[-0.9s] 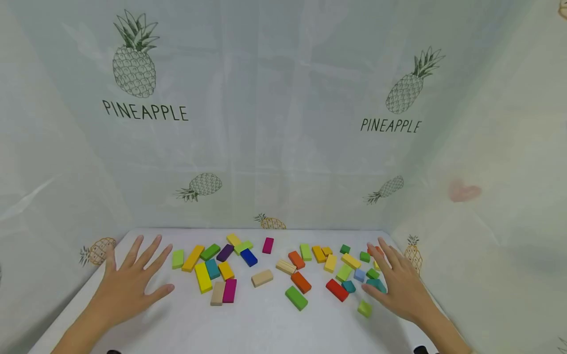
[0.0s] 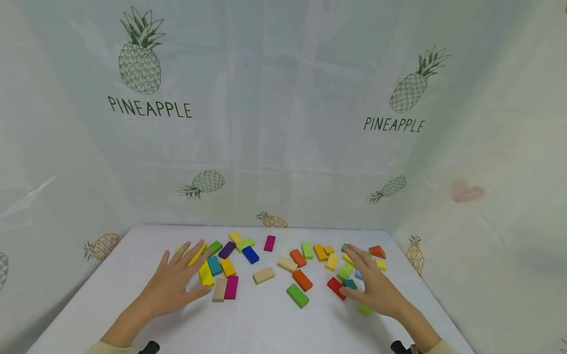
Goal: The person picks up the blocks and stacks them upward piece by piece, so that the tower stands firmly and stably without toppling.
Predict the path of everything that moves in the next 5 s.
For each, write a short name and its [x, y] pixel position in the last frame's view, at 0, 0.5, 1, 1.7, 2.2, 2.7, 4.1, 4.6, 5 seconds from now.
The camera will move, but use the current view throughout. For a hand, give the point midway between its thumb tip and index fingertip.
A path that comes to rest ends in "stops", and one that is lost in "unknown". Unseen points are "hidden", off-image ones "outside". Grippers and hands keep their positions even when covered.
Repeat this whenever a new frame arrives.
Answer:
magenta rectangular block: [231, 287] [231, 287] [231, 287] [231, 288] [234, 297] [245, 300] [258, 303] stops
green rectangular block: [298, 295] [298, 295] [298, 295] [296, 296] [295, 298] [292, 299] [269, 305] stops
left hand: [209, 272] [225, 274] [234, 282] [236, 295] [238, 304] [248, 308] [265, 312] stops
right hand: [344, 271] [321, 276] [305, 286] [294, 301] [293, 305] [290, 305] [270, 311] [287, 291] [299, 288]

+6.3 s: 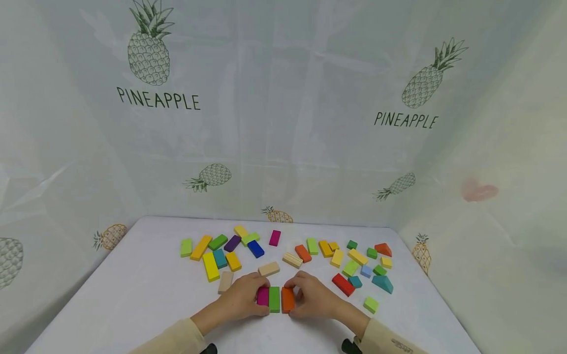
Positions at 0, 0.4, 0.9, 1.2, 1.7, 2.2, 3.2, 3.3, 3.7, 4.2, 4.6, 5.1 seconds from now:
red rectangular block: [343, 285] [343, 285] [343, 285] [343, 285] [342, 284] [342, 283] [311, 298] [308, 299] [296, 298] stops
right hand: [287, 307] [283, 307] [279, 307] [280, 306] [310, 295] [345, 293] [311, 307] [307, 307] [295, 307] [287, 306] stops

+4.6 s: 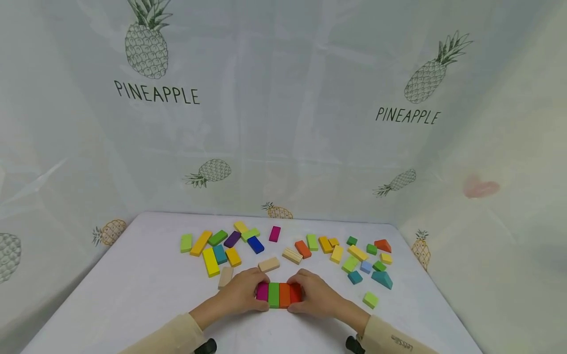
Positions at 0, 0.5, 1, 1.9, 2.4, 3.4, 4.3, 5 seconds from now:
plain wooden block: [268, 265] [268, 265] [268, 265] [270, 264] [269, 271] [271, 276] stops
left hand: [271, 301] [271, 300] [267, 271] [268, 268] [266, 274] [267, 279] stops
right hand: [287, 303] [287, 301] [287, 300] [287, 300] [287, 300] [287, 300] [287, 300] [298, 262]

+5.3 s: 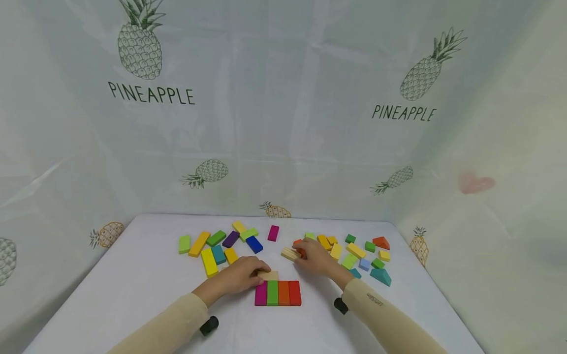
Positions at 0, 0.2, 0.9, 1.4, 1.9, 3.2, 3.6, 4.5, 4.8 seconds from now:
striped-grain wooden block: [290, 254] [288, 253] [289, 267] [289, 273] stops
pale yellow rectangular block: [336, 252] [336, 252] [336, 252] [336, 252] [336, 252] [336, 252] [336, 252] [327, 257] [320, 265]
right hand: [294, 258] [292, 259] [292, 270] [292, 276] [288, 279] [304, 271] [335, 257] [330, 262] [326, 270]

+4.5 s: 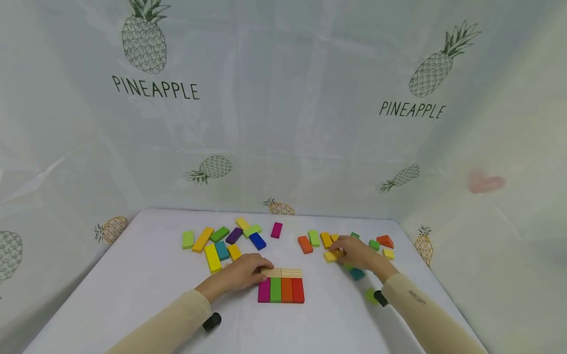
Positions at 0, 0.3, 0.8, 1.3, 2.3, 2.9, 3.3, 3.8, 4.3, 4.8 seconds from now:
pale yellow rectangular block: [331, 256] [324, 264] [305, 301] [294, 314] [268, 308] stops
right hand: [334, 261] [329, 268] [308, 307] [297, 323] [275, 317] [275, 316] [282, 300] [322, 246] [325, 243] [329, 247]

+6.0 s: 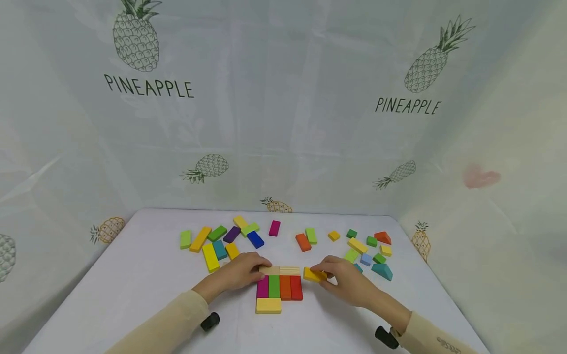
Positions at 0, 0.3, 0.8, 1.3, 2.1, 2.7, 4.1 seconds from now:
golden yellow rectangular block: [315, 275] [307, 296] [301, 312] [295, 310] [291, 306] stops
right hand: [317, 282] [307, 303] [301, 320] [297, 320] [293, 315] [293, 313] [295, 295]

